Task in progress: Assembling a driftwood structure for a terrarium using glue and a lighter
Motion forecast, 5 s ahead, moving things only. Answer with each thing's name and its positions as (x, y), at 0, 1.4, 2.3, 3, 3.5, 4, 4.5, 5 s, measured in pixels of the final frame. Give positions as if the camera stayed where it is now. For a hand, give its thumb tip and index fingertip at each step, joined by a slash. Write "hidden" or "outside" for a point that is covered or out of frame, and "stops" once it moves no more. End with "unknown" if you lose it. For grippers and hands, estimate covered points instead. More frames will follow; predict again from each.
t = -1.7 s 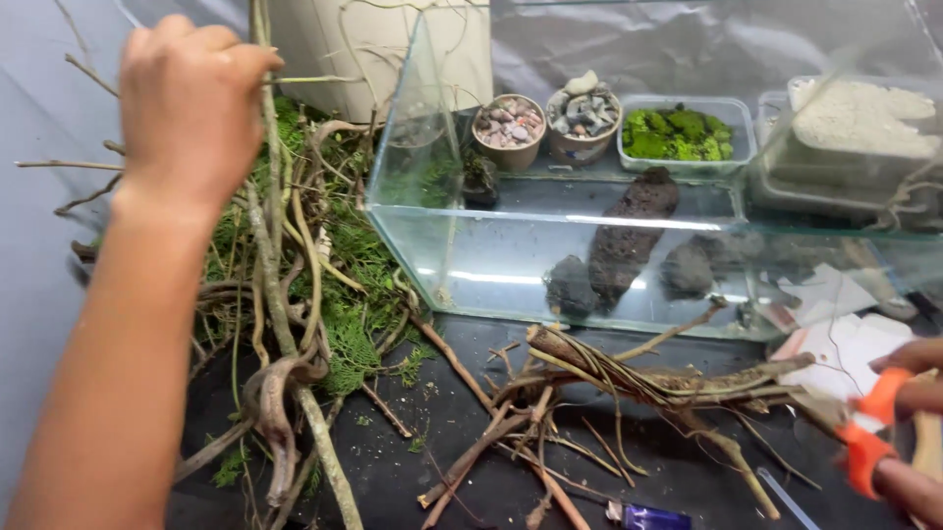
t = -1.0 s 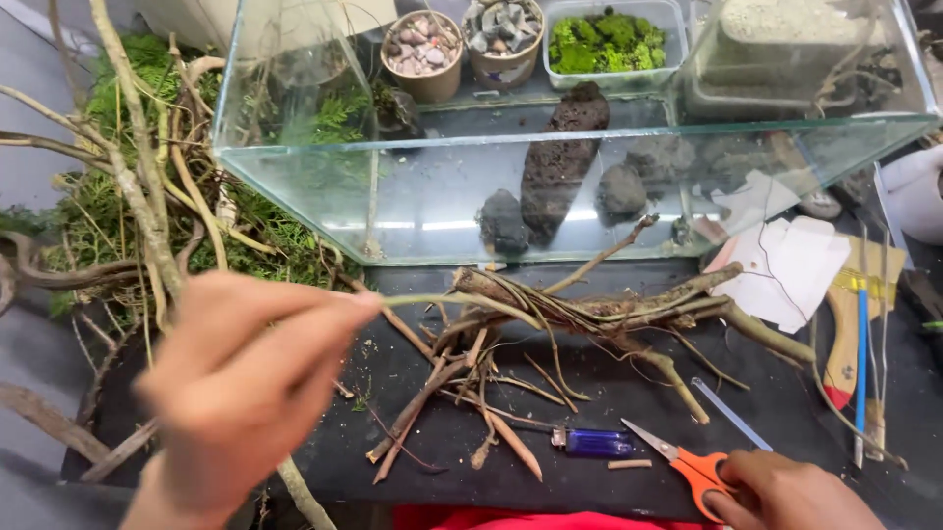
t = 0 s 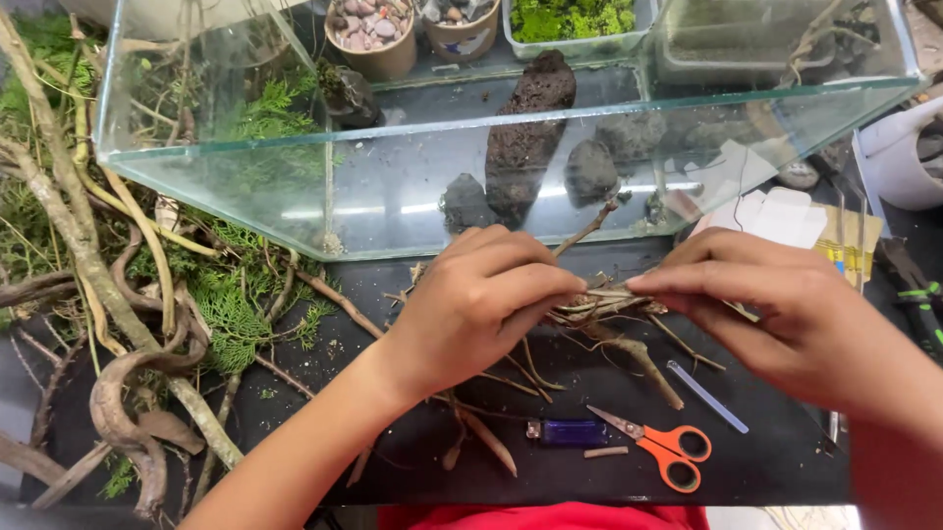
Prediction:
thin green twig: (601, 291) (562, 299) (575, 299) (580, 302) (587, 303) stops
vine-wrapped driftwood structure: (589, 306) (566, 306) (572, 306) (579, 305) stops
left hand: (565, 290)/(579, 288) (534, 317)/(542, 285) (524, 316)/(558, 299) (550, 317)/(558, 299) (568, 300)/(551, 294) stops
right hand: (675, 308)/(631, 290) (621, 315)/(587, 301) (623, 321)/(598, 287) (650, 292)/(610, 267) (692, 284)/(636, 265) (698, 301)/(671, 267) (722, 330)/(684, 301) (710, 317)/(692, 278)

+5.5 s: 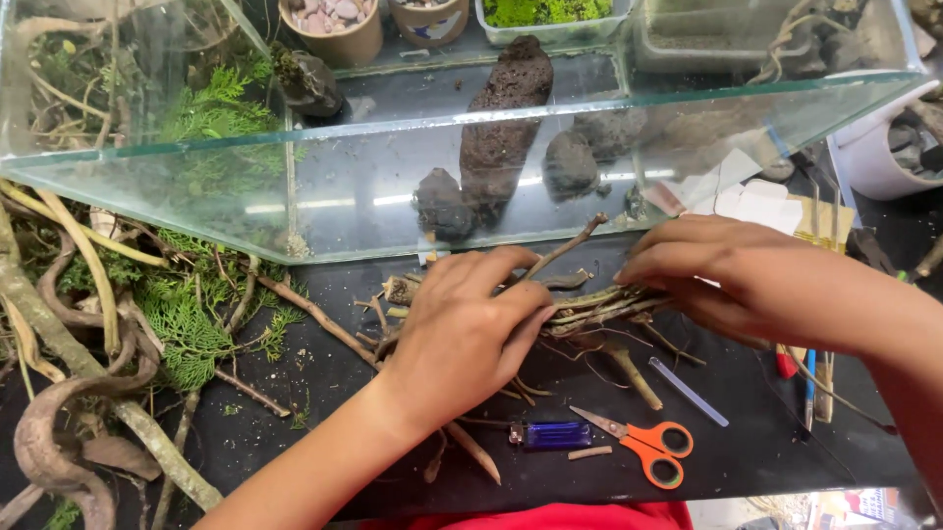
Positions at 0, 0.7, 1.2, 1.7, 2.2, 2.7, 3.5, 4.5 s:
thin green twig: (572, 306) (569, 307) (566, 307) (566, 311) (557, 312) (543, 308) (537, 310) (529, 308)
vine-wrapped driftwood structure: (567, 312) (566, 317) (562, 317) (560, 320) (557, 319) (548, 317) (543, 314) (529, 314)
left hand: (549, 312)/(540, 300) (530, 344)/(543, 304) (532, 345)/(539, 301) (533, 345)/(541, 303) (525, 343)/(531, 302) (503, 334)/(502, 277) (500, 333)/(499, 301) (417, 281)/(469, 254)
right hand: (665, 294)/(625, 284) (673, 288)/(630, 290) (657, 296)/(604, 300) (606, 316)/(584, 307) (582, 310)/(589, 309) (578, 302)/(584, 301) (590, 324)/(569, 318) (615, 330)/(578, 307)

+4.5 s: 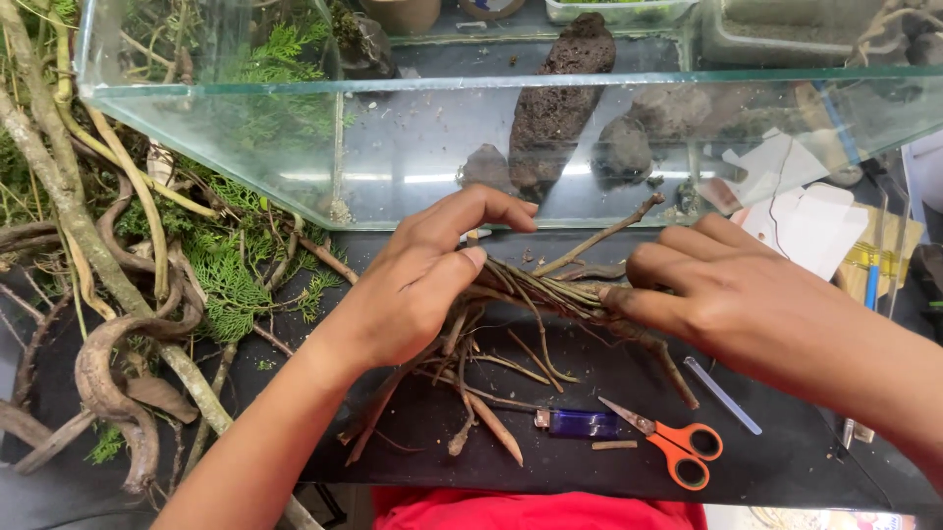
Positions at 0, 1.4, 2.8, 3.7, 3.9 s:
thin green twig: (572, 294) (602, 302) (605, 297) (586, 300) (585, 299)
vine-wrapped driftwood structure: (578, 299) (600, 298) (597, 293) (595, 302) (589, 302)
left hand: (476, 254)/(528, 231) (565, 319)/(582, 292) (567, 329)/(591, 294) (487, 277)/(508, 247) (535, 293)/(540, 277)

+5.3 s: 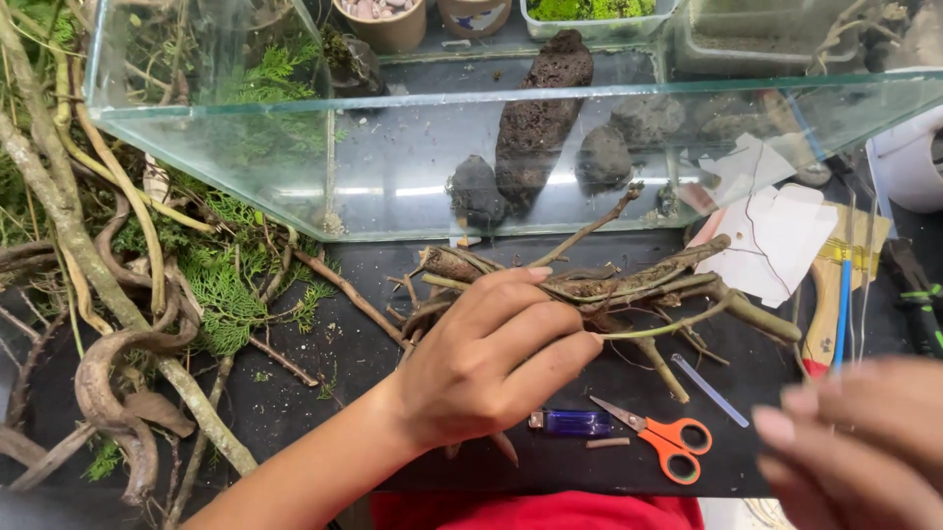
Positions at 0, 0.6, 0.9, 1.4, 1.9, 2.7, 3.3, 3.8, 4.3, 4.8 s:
orange-handled scissors: (657, 434) (657, 435) (660, 436) (659, 475) (601, 443) (614, 450) (604, 459) (606, 461) (624, 448) (621, 443)
thin green twig: (616, 337) (563, 351) (537, 334) (572, 358) (586, 381) (599, 393) (596, 402) (607, 406) (609, 391) (612, 393)
left hand: (571, 344)/(591, 341) (508, 366)/(539, 353) (480, 357)/(511, 339) (526, 380)/(546, 366) (539, 404)/(565, 386) (562, 431)/(582, 398) (568, 440)/(583, 406) (566, 420)/(594, 405) (588, 399)/(600, 381) (590, 402)/(604, 394)
right hand: (754, 457)/(750, 410) (683, 463)/(692, 436) (682, 468)/(695, 442) outside/(660, 488) (580, 497)/(598, 460) (658, 527)/(568, 468) outside/(574, 492) (604, 517)/(589, 491) (651, 521)/(588, 461) (630, 510)/(563, 374)

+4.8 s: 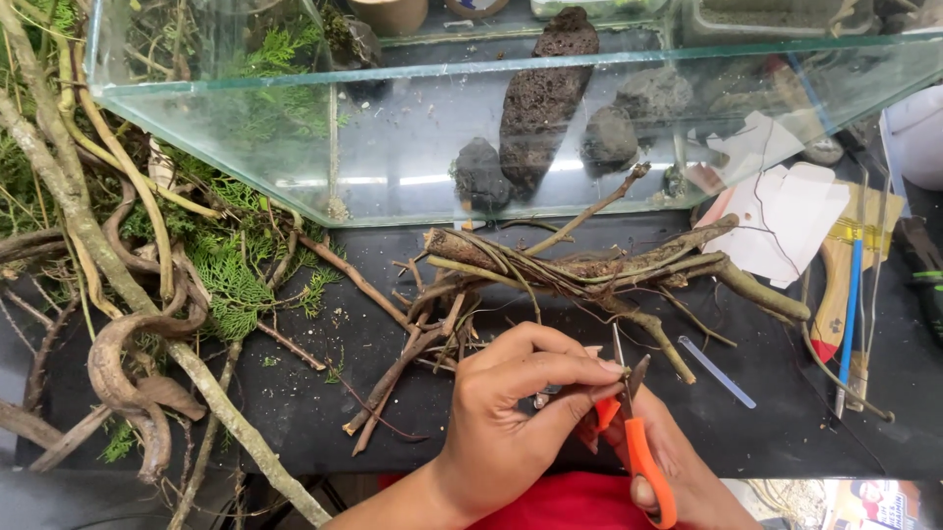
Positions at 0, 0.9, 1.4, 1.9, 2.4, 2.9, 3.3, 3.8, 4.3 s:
orange-handled scissors: (629, 421) (627, 419) (639, 422) (675, 424) (659, 420) (663, 414) stops
thin green twig: (620, 370) (627, 367) (614, 368) (551, 304) (565, 279) (601, 260) (577, 257) (565, 275) (565, 281)
vine-wrapped driftwood structure: (573, 272) (573, 272) (573, 272) (573, 272) (573, 272) (573, 272) (582, 272) (572, 288) (571, 293)
left hand: (598, 380)/(612, 370) (609, 378)/(617, 366) (600, 377)/(601, 362) (525, 310)/(537, 304) (538, 282)/(541, 272) (583, 259)/(584, 248) (543, 273)/(554, 221) (543, 294)/(544, 247) (541, 295)/(538, 265)
right hand: (639, 484)/(571, 354) (615, 464)/(568, 359) (613, 454)/(616, 425) (705, 445)/(715, 435) (683, 448)/(700, 431) (620, 286)/(612, 260) (622, 287)/(620, 265) (598, 294)/(589, 276) (599, 305)/(590, 289)

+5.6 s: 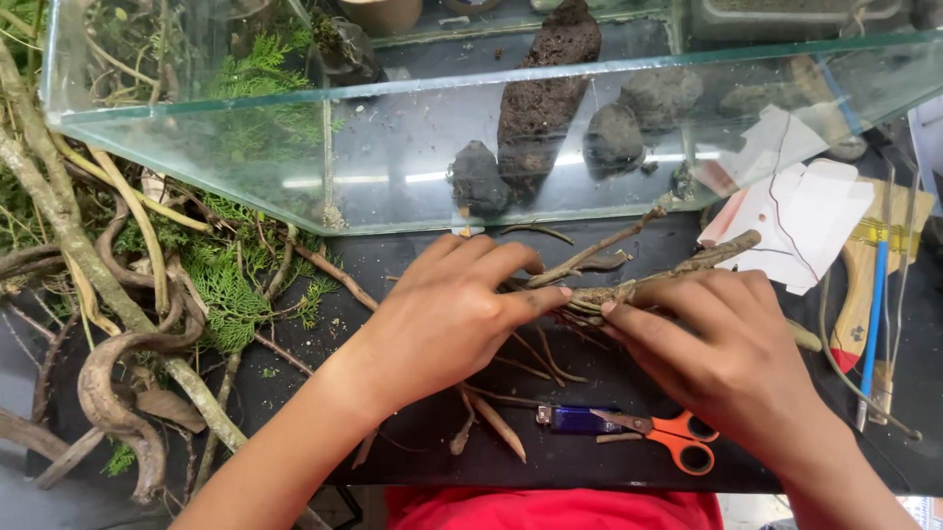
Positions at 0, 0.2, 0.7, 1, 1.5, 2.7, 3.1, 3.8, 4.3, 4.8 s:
thin green twig: (586, 305) (586, 305) (575, 304) (576, 302) (587, 304) (560, 297) (559, 301) (647, 309) (745, 368) (607, 371)
left hand: (527, 312)/(564, 298) (526, 312)/(562, 298) (539, 313)/(552, 292) (540, 325)/(551, 289) (544, 333)/(558, 301) (533, 318)/(529, 271) (532, 323)/(523, 285) (519, 311)/(517, 269) (515, 303)/(520, 280) (539, 356)/(539, 334)
right hand: (619, 332)/(611, 309) (614, 333)/(610, 311) (601, 328)/(601, 304) (603, 328)/(600, 300) (655, 312)/(627, 282) (593, 318)/(593, 303) (593, 317)/(597, 308) (677, 334)/(682, 312) (778, 387)/(782, 376) (631, 394)/(637, 382)

